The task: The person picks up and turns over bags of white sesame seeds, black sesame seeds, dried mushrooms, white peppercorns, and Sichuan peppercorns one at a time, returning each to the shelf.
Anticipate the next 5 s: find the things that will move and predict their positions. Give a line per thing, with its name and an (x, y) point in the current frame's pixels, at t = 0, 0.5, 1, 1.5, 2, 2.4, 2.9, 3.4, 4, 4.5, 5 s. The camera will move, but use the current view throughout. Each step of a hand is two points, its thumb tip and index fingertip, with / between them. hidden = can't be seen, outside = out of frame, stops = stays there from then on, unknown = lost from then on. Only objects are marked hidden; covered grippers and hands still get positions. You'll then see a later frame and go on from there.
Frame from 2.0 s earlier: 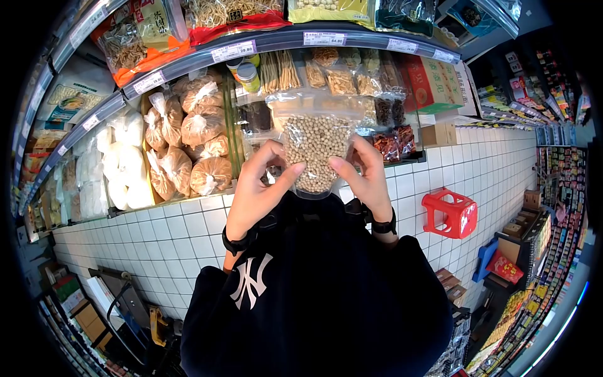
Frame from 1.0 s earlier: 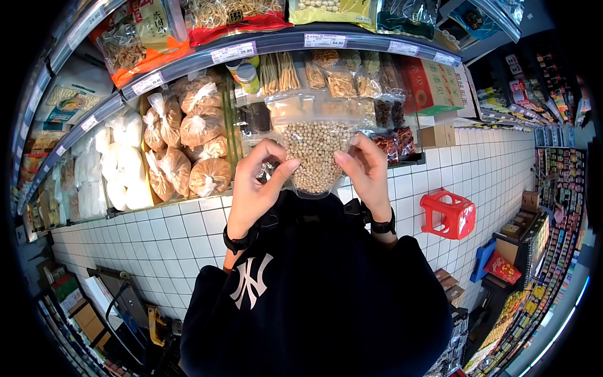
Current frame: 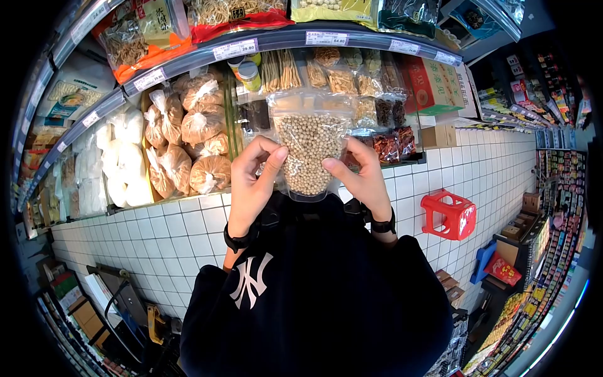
clear bag of white peppercorns: (310, 149) (314, 149) (306, 143) (303, 137) (319, 131) (319, 127) (323, 126) (326, 127) (326, 129) (323, 132) (329, 141)
left hand: (284, 149)/(282, 156) (309, 170)/(301, 146) (304, 166)/(299, 144) (303, 165)/(294, 136) (308, 172)/(293, 132) (307, 169)/(298, 158) (306, 166)/(297, 155) (304, 165)/(297, 155) (309, 167)/(301, 160) (308, 169)/(297, 162) (313, 175)/(300, 164)
right hand: (322, 159)/(335, 159) (325, 159)/(335, 159) (309, 175)/(312, 140) (308, 177)/(312, 151) (315, 169)/(318, 148) (318, 170)/(322, 145) (314, 175)/(319, 155) (314, 173)/(317, 155) (317, 175)/(321, 159) (320, 171)/(324, 150) (325, 171)/(330, 151)

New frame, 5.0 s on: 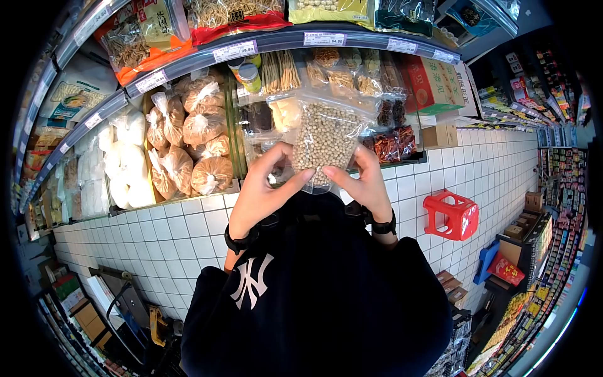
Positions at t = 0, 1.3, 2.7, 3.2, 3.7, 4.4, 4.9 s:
clear bag of white peppercorns: (326, 138) (316, 169) (300, 156) (300, 158) (325, 149) (328, 153) (333, 156)
clear bag of white sesame seeds: hidden hidden (332, 148) (334, 142) (310, 139) stops
left hand: (311, 171)/(298, 161) (299, 163)/(289, 156) (291, 138)/(291, 138) (293, 142)/(290, 139) (317, 148)/(310, 149) (328, 146)/(324, 148) (336, 148)/(339, 148)
right hand: (323, 167)/(327, 148) (321, 184)/(328, 169) (330, 151)/(336, 149) (329, 157)/(333, 159) (327, 161)/(331, 157) (337, 156)/(340, 161) (342, 156)/(343, 158)

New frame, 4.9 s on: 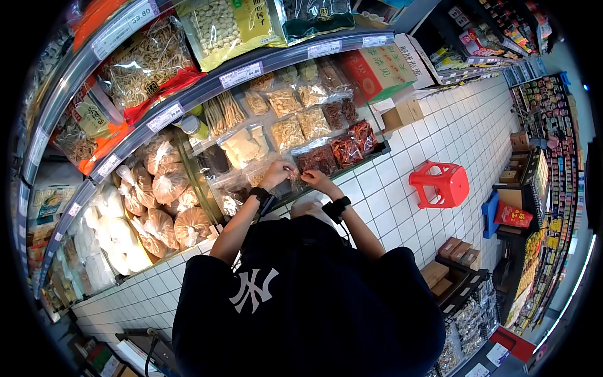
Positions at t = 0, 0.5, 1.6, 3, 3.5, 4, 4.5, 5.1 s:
clear bag of white peppercorns: (293, 177) (282, 183) (247, 200) (240, 215) (268, 200) (303, 188) (321, 176) (344, 164)
left hand: (294, 169)/(296, 169) (264, 179)/(273, 180) (243, 235)/(226, 216) (235, 252)/(218, 237) (264, 237)/(245, 221) (298, 218)/(280, 209) (316, 207)/(301, 195) (358, 220)/(324, 184)
right hand: (301, 175)/(303, 175) (290, 170)/(285, 159) (250, 216)/(263, 193) (249, 259)/(240, 215) (277, 234)/(269, 211) (317, 229)/(308, 193) (337, 229)/(320, 196) (359, 217)/(345, 192)

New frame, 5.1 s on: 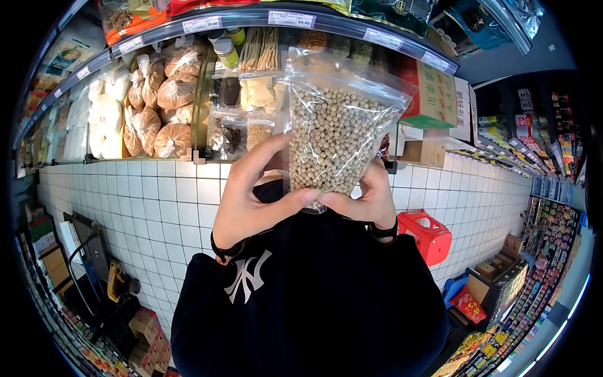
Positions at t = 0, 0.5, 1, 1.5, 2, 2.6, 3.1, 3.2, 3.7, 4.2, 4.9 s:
clear bag of white peppercorns: (334, 132) (354, 156) (337, 177) (338, 180) (329, 173) (305, 147) (285, 119) (283, 128) (286, 142) (286, 142) hidden
clear bag of red Sichuan peppercorns: hidden hidden (343, 137) (343, 137) (343, 137) (343, 137) (343, 137) (343, 137) (318, 142) (325, 145) (333, 146)
left hand: (313, 197)/(297, 135) (328, 190)/(324, 150) (318, 156)/(313, 140) (329, 158)/(319, 156) (325, 158)/(323, 153) (287, 121)/(285, 122) (282, 125)/(274, 114) (282, 129)/(274, 119) (276, 138)/(269, 127) (294, 139)/(293, 133) (317, 140)/(311, 135)
right hand: (318, 199)/(318, 162) (395, 138)/(401, 125) (361, 158)/(367, 162) (362, 159)/(365, 159) (342, 164)/(347, 161) (306, 159)/(307, 142) (287, 125)/(294, 127) (285, 133)/(291, 130) (322, 133)/(321, 129) (323, 142)/(317, 136) (327, 140)/(322, 139)

